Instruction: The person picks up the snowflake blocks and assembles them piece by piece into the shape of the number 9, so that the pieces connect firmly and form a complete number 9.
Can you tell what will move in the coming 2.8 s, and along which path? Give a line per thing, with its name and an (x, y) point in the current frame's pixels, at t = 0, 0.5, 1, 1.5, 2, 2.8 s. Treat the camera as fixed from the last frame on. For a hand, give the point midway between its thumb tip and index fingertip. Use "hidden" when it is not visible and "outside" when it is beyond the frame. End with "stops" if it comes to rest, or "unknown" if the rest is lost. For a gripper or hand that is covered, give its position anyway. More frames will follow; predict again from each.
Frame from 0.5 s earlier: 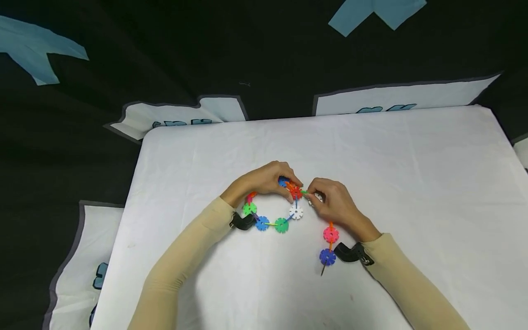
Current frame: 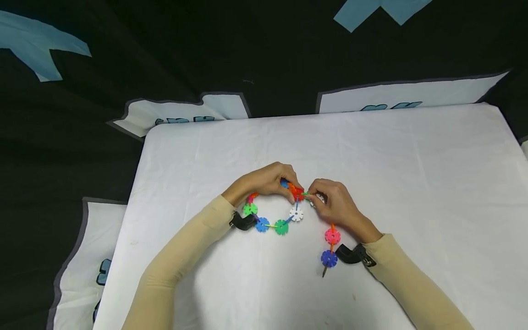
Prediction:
colorful snowflake block assembly: (296, 206) (303, 190) (310, 181) (309, 182) (306, 181) (300, 184)
left hand: (292, 196) (271, 164) (271, 175) (282, 232) (270, 236) (266, 235)
right hand: (300, 198) (313, 184) (313, 189) (309, 198) (315, 166) (306, 174)

